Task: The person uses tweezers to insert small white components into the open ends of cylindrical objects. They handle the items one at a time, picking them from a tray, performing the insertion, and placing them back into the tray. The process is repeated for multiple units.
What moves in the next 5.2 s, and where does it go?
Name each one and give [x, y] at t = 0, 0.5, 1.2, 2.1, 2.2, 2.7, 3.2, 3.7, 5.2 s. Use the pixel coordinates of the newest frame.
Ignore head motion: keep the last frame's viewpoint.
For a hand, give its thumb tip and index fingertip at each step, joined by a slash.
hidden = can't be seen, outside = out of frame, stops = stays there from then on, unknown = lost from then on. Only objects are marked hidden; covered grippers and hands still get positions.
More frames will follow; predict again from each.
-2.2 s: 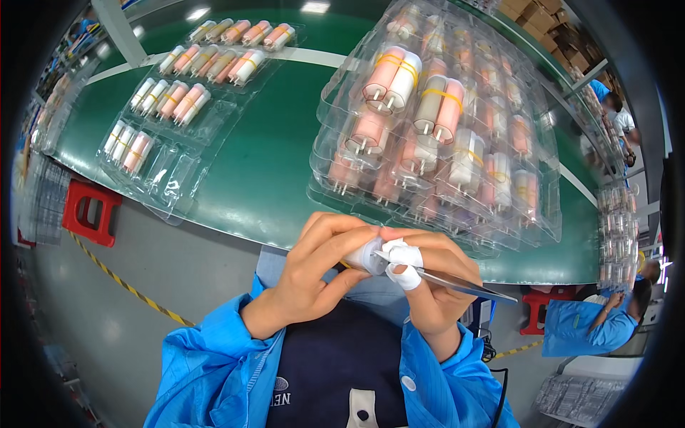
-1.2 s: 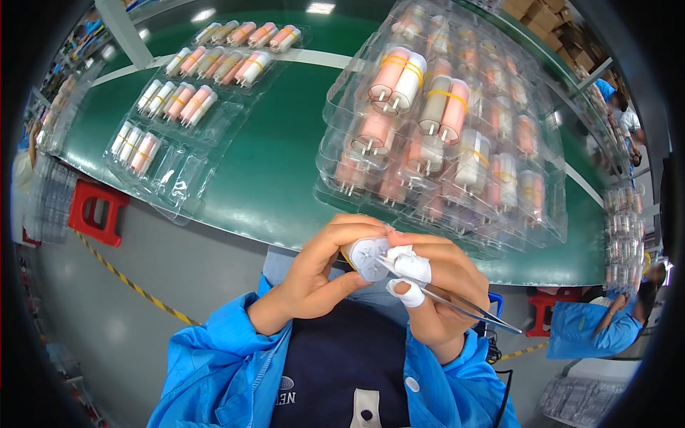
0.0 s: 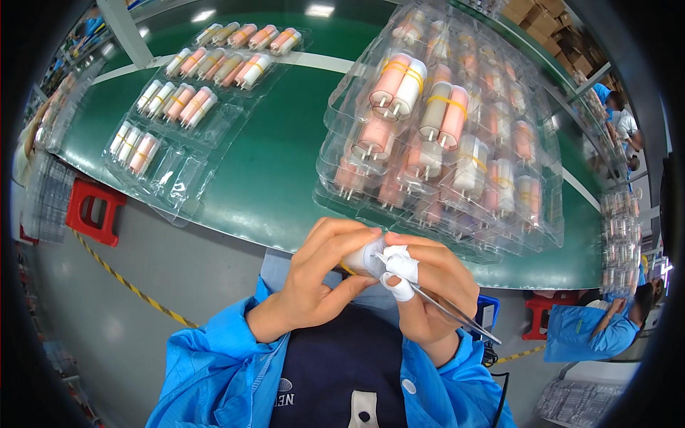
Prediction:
metal tweezers: [439, 301] [449, 277] [507, 254] [528, 231] [526, 230] [521, 233] [520, 231] [516, 224] [518, 254]
rubber-banded bundle of cylinders (white and pink): [364, 257] [362, 253] [374, 260] [411, 234] [412, 233] [412, 230] stops
left hand: [372, 281]/[377, 234] [368, 273]/[375, 229] [351, 292]/[399, 221] [402, 267]/[430, 199] [403, 266]/[431, 202] [402, 261]/[427, 200] [408, 264]/[428, 203] [420, 258]/[430, 194] [413, 250]/[417, 193]
right hand: [379, 277]/[393, 264] [390, 263]/[393, 249] [464, 265]/[463, 238] [468, 242]/[474, 204] [464, 237]/[473, 202] [470, 230]/[474, 207] [466, 230]/[470, 203] [478, 222]/[480, 207] [456, 245]/[469, 219]

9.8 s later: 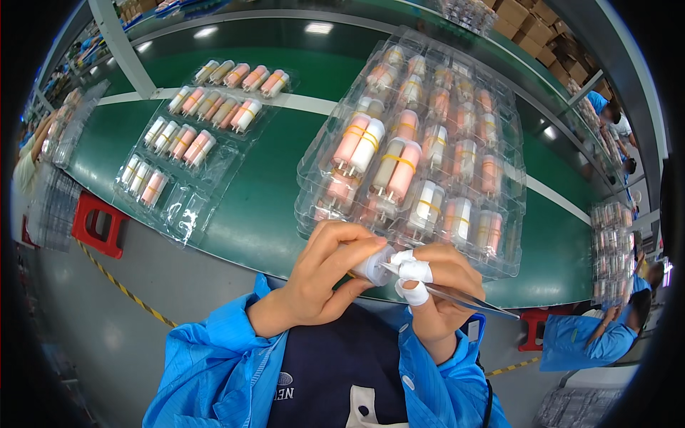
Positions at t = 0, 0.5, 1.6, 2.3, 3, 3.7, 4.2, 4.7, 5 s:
metal tweezers: [452, 294] [450, 289] [448, 283] [447, 283] [446, 297] [446, 295] [445, 291] [448, 290] [452, 272]
rubber-banded bundle of cylinders (white and pink): [370, 263] hidden [363, 263] [363, 263] [364, 264] [362, 261] [360, 259] [354, 261] [357, 264]
right hand: [397, 279]/[406, 268] [397, 272]/[404, 259] [396, 277]/[400, 257] [392, 276]/[397, 258] [388, 282]/[398, 265] [390, 278]/[396, 264] [387, 275]/[392, 261] [389, 280]/[388, 264] [400, 280]/[409, 246]

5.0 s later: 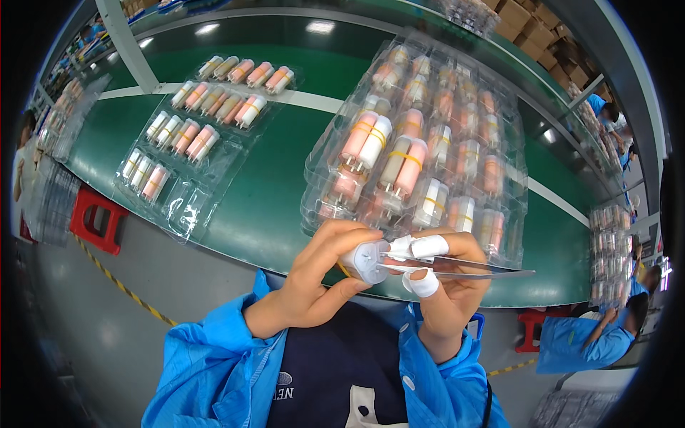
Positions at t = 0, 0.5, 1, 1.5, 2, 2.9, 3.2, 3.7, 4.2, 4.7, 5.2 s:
metal tweezers: [458, 267] [452, 288] [445, 291] [446, 284] [445, 285] [443, 280] [484, 295] [544, 286] [549, 303] [492, 304] [369, 281]
rubber-banded bundle of cylinders (white and pink): [363, 260] [365, 267] [355, 269] [358, 275] [361, 270] [360, 265] [359, 273] [445, 136] [447, 162] [449, 186] [449, 186]
left hand: [368, 284]/[372, 235] [363, 292]/[379, 233] [338, 284]/[376, 241] [351, 293]/[380, 242] [363, 291]/[375, 245] [359, 284]/[374, 241] [358, 291]/[371, 244] [441, 164]/[451, 125] [488, 259]/[502, 187] [177, 173]/[168, 147] [177, 196]/[166, 172]
right hand: [407, 275]/[416, 242] [394, 292]/[406, 263] [387, 300]/[398, 266] [394, 287]/[404, 258] [392, 280]/[401, 258] [391, 272]/[393, 258] [450, 296]/[460, 267] [542, 278]/[539, 262] [547, 300]/[545, 276] [490, 327]/[504, 291] [343, 289]/[351, 268]

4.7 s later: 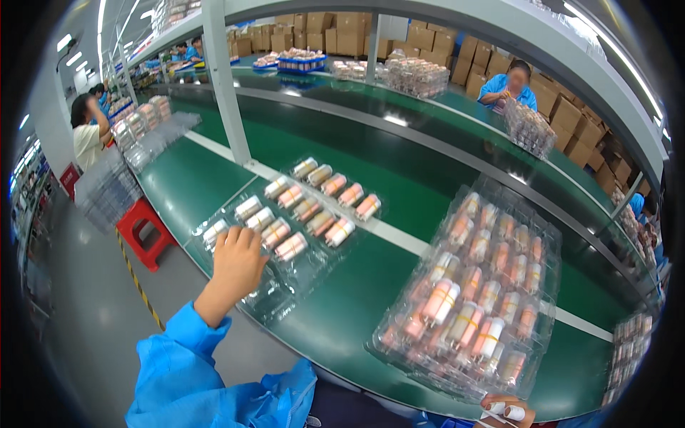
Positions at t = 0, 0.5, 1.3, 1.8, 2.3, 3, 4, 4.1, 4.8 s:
metal tweezers: [495, 419] [413, 395] [400, 379] [420, 403] [443, 395] [446, 385] stops
rubber-banded bundle of cylinders (pink and grey): [247, 264] [248, 262] [243, 265] [350, 340] [382, 370] hidden [383, 364] stops
left hand: [265, 262]/[263, 237] [254, 274]/[251, 252] [249, 274]/[249, 252] [350, 358]/[356, 318] [377, 387]/[399, 352] unknown
right hand: outside/[506, 412] [391, 397]/[402, 384] [387, 379]/[393, 371] [393, 397]/[401, 387] [406, 396]/[421, 379] [408, 380]/[417, 366] stops

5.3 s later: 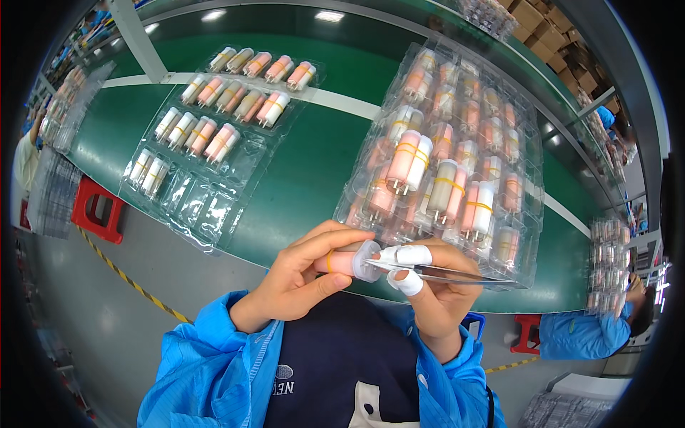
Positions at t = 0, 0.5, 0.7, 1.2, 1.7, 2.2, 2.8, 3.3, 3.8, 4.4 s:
metal tweezers: [442, 274] [442, 275] [443, 278] [452, 287] [385, 294] [386, 279] [376, 283] [433, 284] [432, 274] [428, 272]
rubber-banded bundle of cylinders (pink and grey): [349, 260] [348, 261] [348, 260] [343, 252] [319, 212] [310, 217] [321, 240] [342, 257] stops
left hand: [354, 283]/[371, 234] [355, 282]/[369, 236] [354, 283]/[369, 236] [344, 273]/[358, 222] [309, 226]/[315, 175] [302, 229]/[305, 183] [319, 255]/[330, 208] [344, 275]/[358, 230] [354, 282]/[366, 235] [352, 281]/[363, 235]
right hand: [392, 273]/[400, 252] [394, 274]/[401, 255] [393, 274]/[399, 258] [401, 292]/[421, 263] [338, 308]/[346, 278] [350, 282]/[352, 265] [350, 281]/[351, 266] [396, 290]/[412, 264] [391, 277]/[401, 255] [390, 273]/[397, 252]

